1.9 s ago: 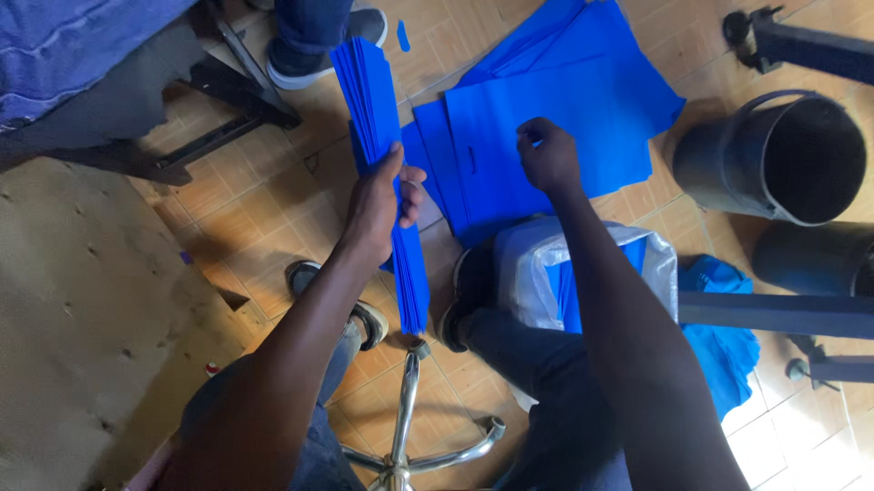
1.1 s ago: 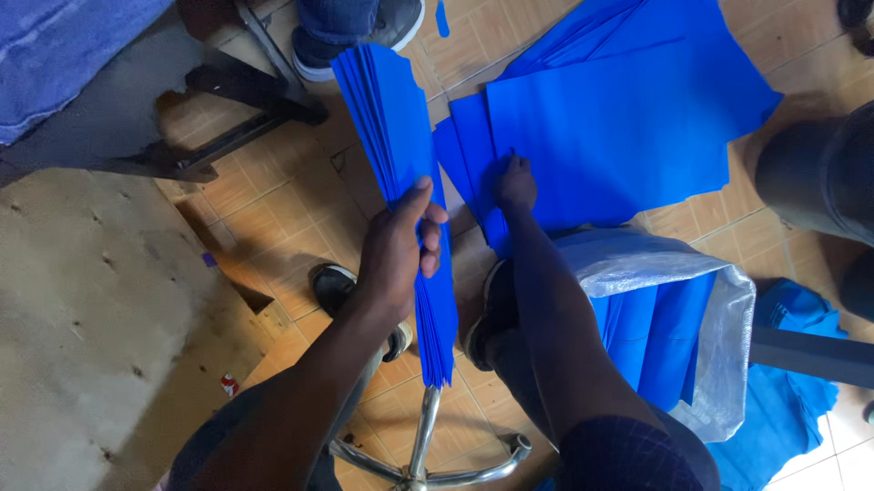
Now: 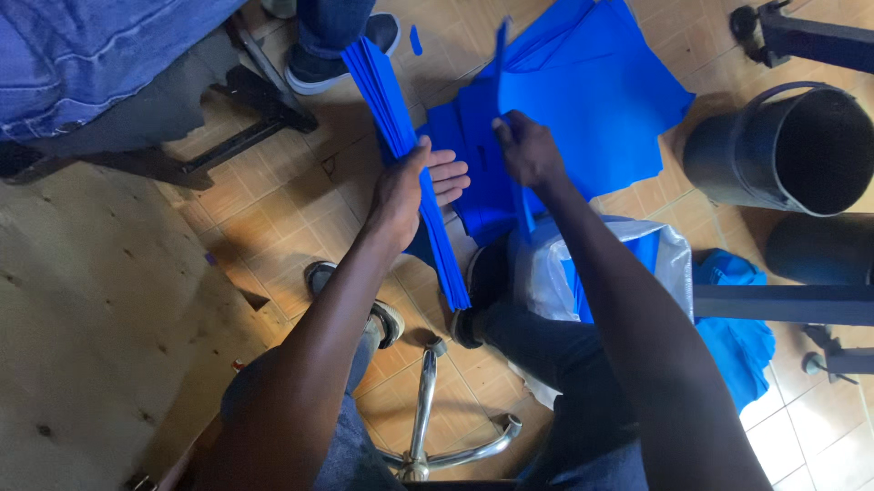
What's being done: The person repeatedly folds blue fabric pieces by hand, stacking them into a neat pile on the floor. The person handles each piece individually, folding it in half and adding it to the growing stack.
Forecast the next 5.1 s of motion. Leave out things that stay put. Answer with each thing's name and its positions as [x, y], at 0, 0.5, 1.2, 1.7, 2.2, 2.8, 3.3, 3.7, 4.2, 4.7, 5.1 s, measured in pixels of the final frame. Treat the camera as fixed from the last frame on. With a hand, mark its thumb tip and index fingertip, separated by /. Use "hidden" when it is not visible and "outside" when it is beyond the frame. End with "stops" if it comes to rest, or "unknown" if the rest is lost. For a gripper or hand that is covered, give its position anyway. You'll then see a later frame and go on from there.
bundle of blue fabric bags: [414, 175] [438, 174] [447, 177] [428, 171] [410, 167] [415, 175] [412, 180] [410, 173] [409, 172] [432, 167] [435, 177]
blue fabric bag: [511, 143] [465, 151] [470, 150] hidden hidden hidden hidden hidden hidden hidden hidden
blue fabric bag: hidden [565, 132] [565, 132] [565, 132] [565, 132] [565, 132] [565, 125] [568, 128] [574, 133] [517, 161] [469, 169]
left hand: [427, 139]/[457, 155] [461, 146]/[467, 147] [460, 144]/[479, 154] [426, 131]/[441, 144] [414, 131]/[436, 149] [412, 146]/[439, 161] [414, 149]/[438, 166] [409, 146]/[434, 159] [410, 142]/[442, 157] [434, 137]/[474, 151] [452, 142]/[472, 161]
right hand: [496, 116]/[500, 130] [473, 188]/[473, 161] [465, 175]/[460, 168] [446, 197]/[437, 194] [504, 161]/[503, 154] [467, 179]/[476, 169] [476, 165]/[479, 164] [481, 156]/[489, 156] [512, 130]/[515, 139] [493, 185]/[503, 194] [455, 201]/[469, 183]

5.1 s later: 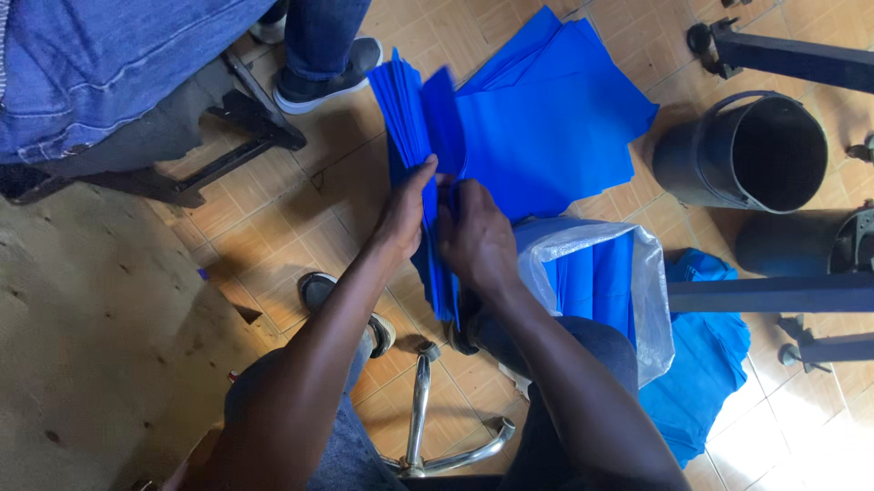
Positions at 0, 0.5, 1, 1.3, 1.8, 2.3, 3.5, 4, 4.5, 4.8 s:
bundle of blue fabric bags: [421, 188] [408, 192] [396, 186] [401, 189] [405, 194] [388, 197] stops
blue fabric bag: [539, 146] [539, 146] [539, 146] [539, 146] [539, 146] [536, 138] [402, 151] [419, 147] hidden hidden
left hand: [435, 156]/[454, 172] [432, 169]/[445, 175] [420, 168]/[428, 178] [416, 158]/[432, 177] [413, 174]/[432, 194] [396, 168]/[414, 185] [385, 148]/[398, 146] [383, 157]/[397, 160] [401, 159]/[413, 174] [397, 155]/[402, 185]
right hand: [440, 210]/[452, 193] [418, 225]/[417, 200] [458, 187]/[450, 185] [469, 190]/[467, 183] [455, 160]/[455, 168] [455, 163]/[458, 171] [410, 185]/[409, 168] [402, 190]/[400, 182] [471, 153]/[465, 146] [528, 149]/[532, 147]

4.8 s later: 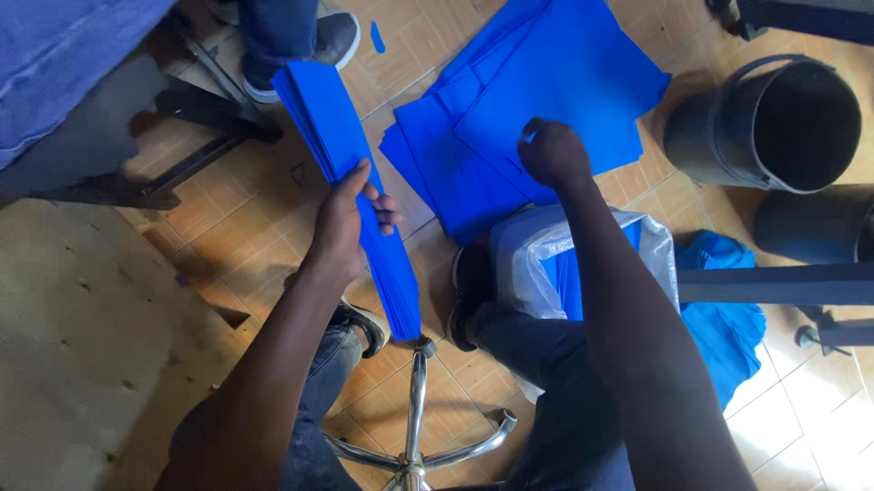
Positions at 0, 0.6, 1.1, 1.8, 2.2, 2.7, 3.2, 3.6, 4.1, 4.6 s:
bundle of blue fabric bags: [359, 202] [358, 195] [346, 188] [378, 188] [368, 186] [354, 187] [357, 188] [342, 176] [359, 180] [356, 184]
blue fabric bag: [563, 93] [563, 93] [557, 101] [372, 191] [304, 219] hidden hidden hidden hidden hidden
left hand: [366, 161]/[375, 194] [356, 168]/[371, 184] [353, 162]/[372, 185] [371, 143]/[412, 157] [379, 147]/[389, 143] [373, 148]/[390, 153] [359, 149]/[382, 158] [355, 144]/[373, 154] [372, 153]/[395, 160] [366, 157]/[392, 161]
right hand: [521, 139]/[526, 136] [500, 168]/[501, 171] [507, 163]/[502, 164] [444, 200]/[438, 153] [379, 188]/[375, 165] [371, 204]/[349, 177] [365, 220]/[347, 205] [502, 149]/[496, 142] [497, 178]/[507, 164] [499, 164]/[507, 162]

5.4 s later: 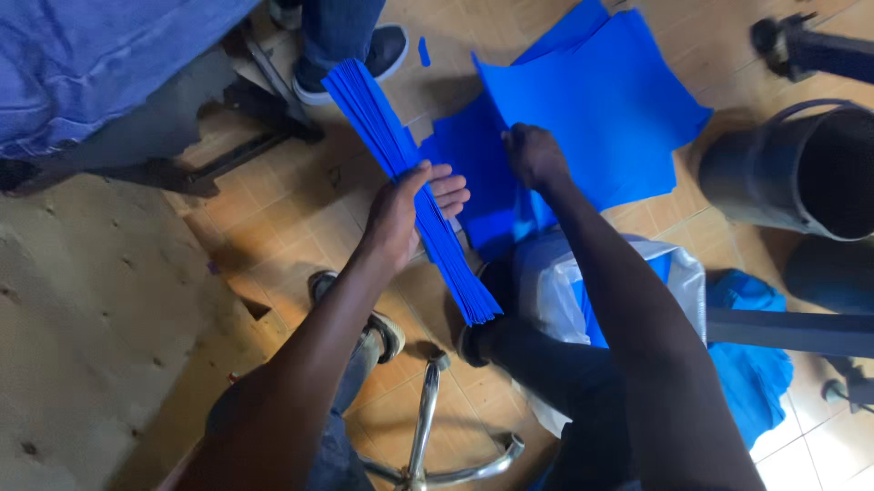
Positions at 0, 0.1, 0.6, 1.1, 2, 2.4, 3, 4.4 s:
bundle of blue fabric bags: [414, 191] [414, 191] [400, 176] [403, 181] [422, 205] [424, 196] [390, 197] [350, 201]
blue fabric bag: [574, 130] [510, 139] [486, 136] [568, 94] [433, 221] [434, 217] hidden hidden
blue fabric bag: hidden hidden hidden hidden [470, 172] [470, 172] [470, 172] [470, 148]
left hand: [429, 164]/[450, 169] [427, 162]/[450, 167] [415, 150]/[439, 149] [416, 156]/[437, 154] [460, 184]/[471, 176] [451, 180]/[450, 172] [411, 170]/[415, 165] [368, 176]/[381, 198]
right hand: [504, 131]/[513, 142] [502, 128]/[511, 146] [527, 119]/[524, 117] [604, 84]/[578, 84] [482, 208]/[481, 173] [452, 209]/[463, 181] [413, 233]/[396, 203] [425, 218]/[431, 212]

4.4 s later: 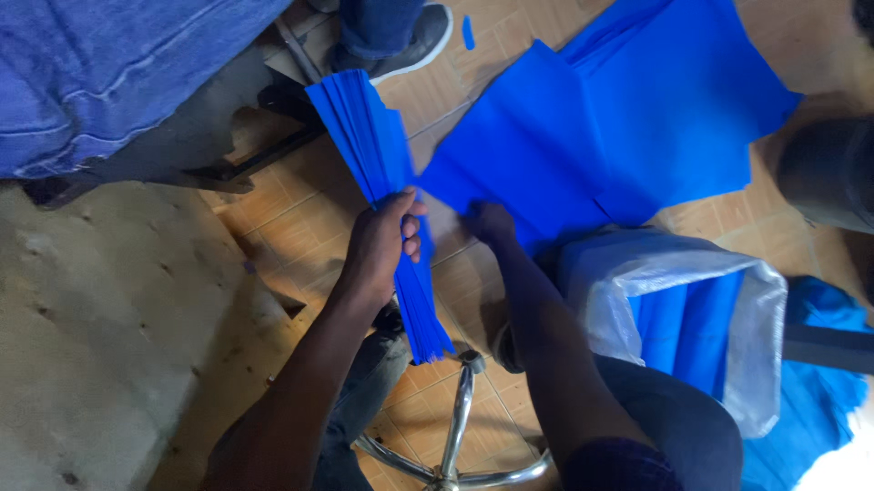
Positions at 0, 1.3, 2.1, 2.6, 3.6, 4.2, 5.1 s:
bundle of blue fabric bags: [392, 215] [461, 205] [441, 207] [425, 208] [434, 205] [477, 203] [476, 202]
blue fabric bag: [519, 147] [522, 272] hidden hidden hidden hidden hidden
blue fabric bag: [676, 106] [676, 106] [676, 106] [676, 106] [661, 112] [610, 223] hidden
left hand: [412, 189]/[425, 211] [476, 165]/[499, 169] [441, 165]/[459, 175] [450, 179]/[454, 186] [450, 171]/[464, 191] [505, 167]/[526, 177] [480, 169]/[516, 173]
right hand: [463, 217]/[468, 210] [492, 221]/[496, 205] [486, 255]/[467, 236] [586, 205]/[581, 194] [586, 152]/[592, 162] [598, 215]/[601, 191] [507, 236]/[497, 214]

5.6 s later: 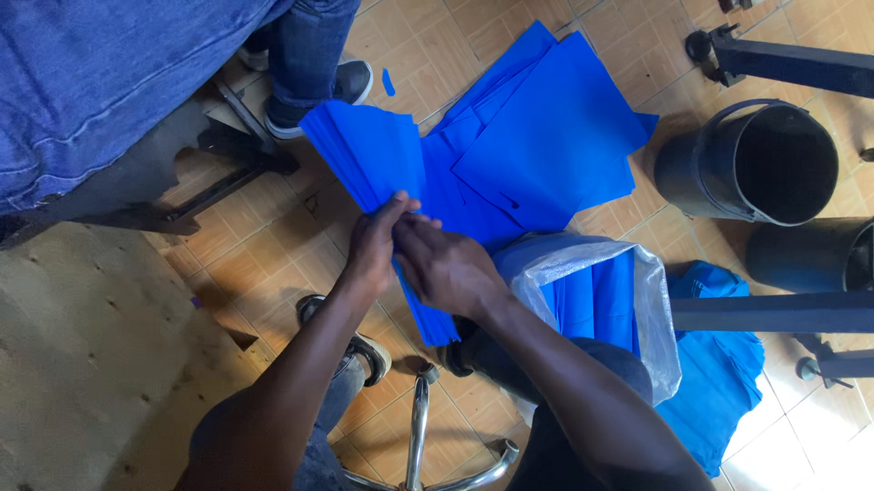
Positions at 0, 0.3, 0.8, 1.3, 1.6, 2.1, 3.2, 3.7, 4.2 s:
bundle of blue fabric bags: [392, 218] [385, 217] [374, 216] [372, 214] [374, 218] [391, 218] [382, 201] [372, 214] [357, 228]
blue fabric bag: [549, 130] [549, 130] [549, 130] [552, 132] [553, 127] [443, 173] hidden hidden hidden
left hand: [409, 193]/[427, 203] [408, 190]/[419, 206] [384, 189]/[396, 208] [393, 204]/[398, 217] [396, 207]/[402, 215] [423, 204]/[427, 198] [393, 175]/[420, 176] [375, 188]/[394, 201] [362, 195]/[372, 215]
right hand: [394, 256]/[391, 230] [422, 230]/[411, 223] [504, 185]/[505, 189] [496, 201]/[495, 198] [508, 179]/[505, 172] [454, 190]/[469, 200] [386, 217]/[381, 195] [386, 271]/[373, 220] [479, 208]/[473, 199]

